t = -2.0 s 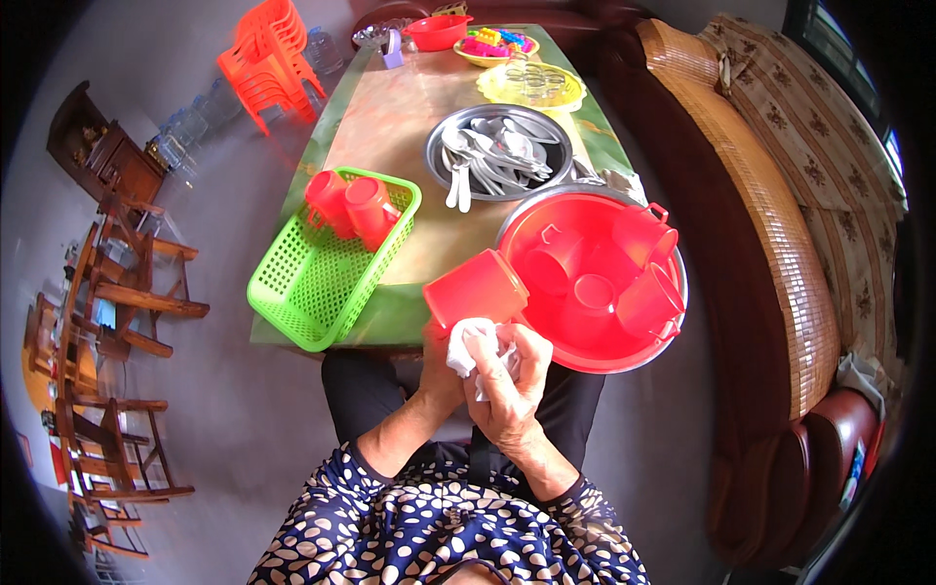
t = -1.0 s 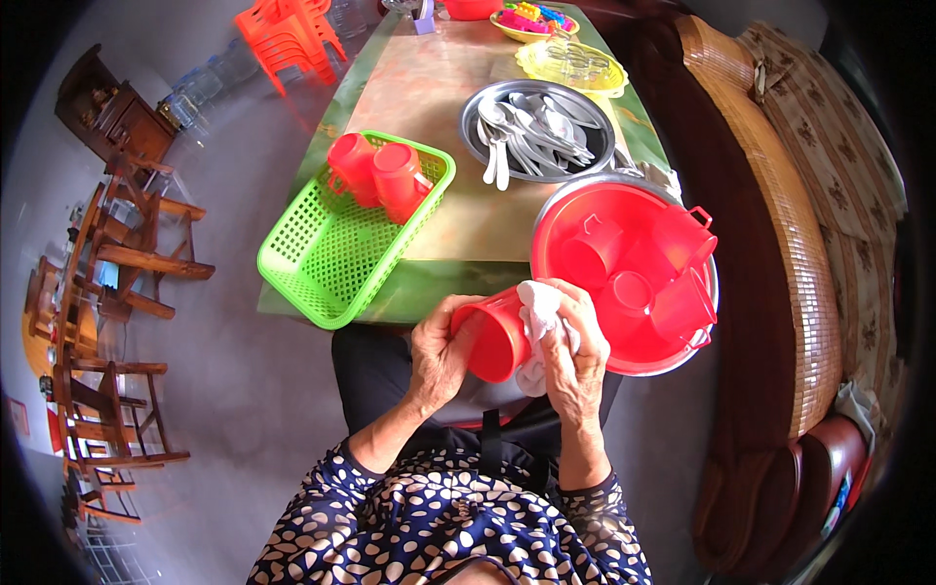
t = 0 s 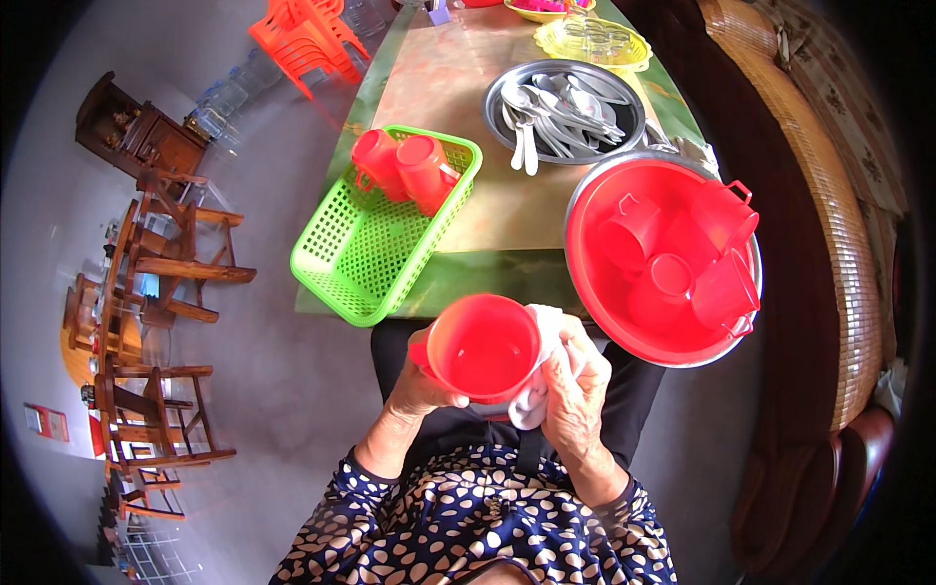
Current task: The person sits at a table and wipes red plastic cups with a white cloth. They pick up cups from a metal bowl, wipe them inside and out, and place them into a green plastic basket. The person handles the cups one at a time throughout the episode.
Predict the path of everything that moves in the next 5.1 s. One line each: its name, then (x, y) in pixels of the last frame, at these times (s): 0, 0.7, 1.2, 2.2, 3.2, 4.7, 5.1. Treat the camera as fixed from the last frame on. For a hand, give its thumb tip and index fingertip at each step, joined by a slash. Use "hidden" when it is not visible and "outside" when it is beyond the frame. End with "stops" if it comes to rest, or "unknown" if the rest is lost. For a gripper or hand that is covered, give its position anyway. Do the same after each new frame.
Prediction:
red plastic cup: (484, 348) (482, 351) (480, 324) (499, 361) (493, 359) (499, 308) (504, 323)
white cloth: (543, 358) (544, 362) (536, 360) (560, 355) (557, 353) (522, 332) (549, 303)
left hand: (465, 402)/(471, 308) (442, 396)/(468, 301) (466, 375)/(464, 285) (520, 411)/(513, 322) (478, 351)/(480, 291) (455, 305)/(483, 301) (479, 317)/(497, 306)
right hand: (544, 346)/(535, 322) (530, 376)/(533, 335) (529, 377)/(535, 337) (546, 352)/(547, 321) (540, 343)/(531, 330) (527, 349)/(529, 318) (553, 315)/(551, 293)

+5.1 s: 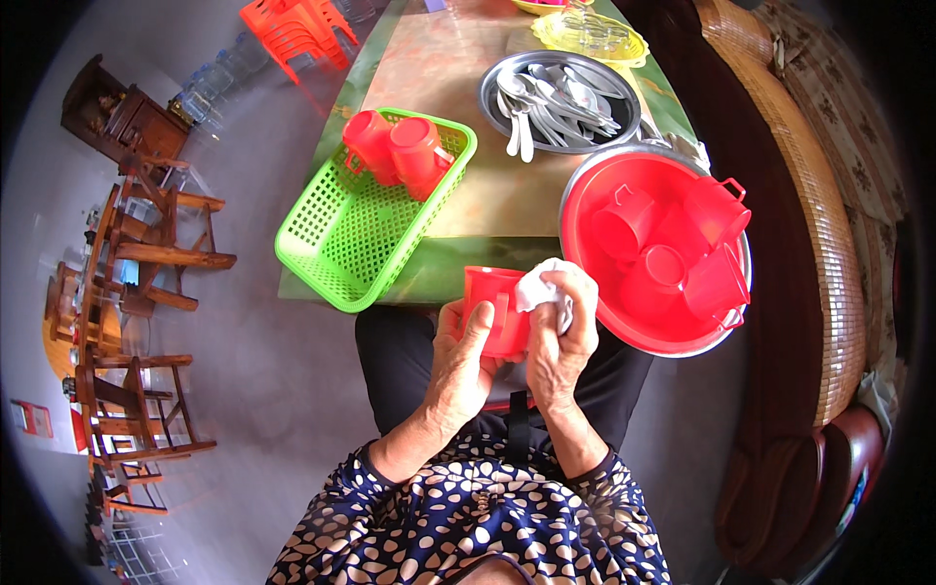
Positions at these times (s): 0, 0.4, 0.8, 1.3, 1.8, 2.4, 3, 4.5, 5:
red plastic cup: (497, 310) (493, 303) (488, 307) (475, 311) (449, 305) (444, 298) (446, 294) (423, 277) (430, 279)
white cloth: (544, 290) (519, 323) (533, 289) (508, 293) (468, 347) (465, 322) (496, 263) (445, 323) (484, 314)
left hand: (473, 302)/(489, 292) (459, 304)/(496, 290) (458, 306)/(480, 284) (475, 311)/(475, 284) (404, 301)/(461, 285) (395, 294)/(437, 264) (403, 281)/(425, 253) (366, 287)/(450, 267) (375, 281)/(447, 257)
right hand: (547, 302)/(548, 279) (503, 337)/(506, 325) (525, 296)/(533, 273) (516, 306)/(518, 287) (464, 365)/(464, 352) (480, 333)/(476, 312) (495, 258)/(489, 240) (448, 331)/(440, 325) (489, 329)/(490, 316)

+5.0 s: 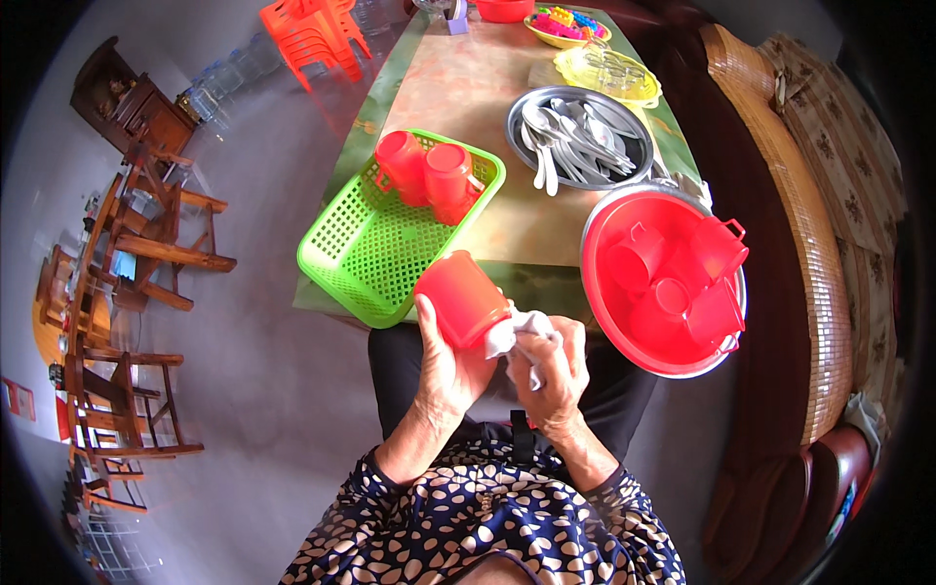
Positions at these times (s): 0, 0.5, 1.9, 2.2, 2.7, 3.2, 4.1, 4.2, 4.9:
red plastic cup: (462, 300) (477, 309) (465, 318) (474, 315) (462, 328) (466, 336) (469, 343) (469, 343) (489, 369)
white cloth: (515, 335) (527, 337) (518, 338) (520, 359) (516, 343) (525, 327) (523, 371) (512, 386) (533, 326)
left hand: (410, 298)/(477, 280) (430, 299)/(471, 271) (420, 334)/(464, 285) (436, 319)/(455, 274) (445, 324)/(454, 288) (488, 373)/(452, 294) (519, 381)/(485, 310) (511, 376)/(487, 314) (479, 408)/(493, 317)
right hand: (516, 349)/(522, 337) (525, 353)/(537, 339) (515, 347)/(519, 320) (529, 352)/(520, 349) (509, 360)/(518, 348) (492, 370)/(516, 319) (519, 397)/(512, 373) (509, 410)/(506, 385) (529, 353)/(522, 329)

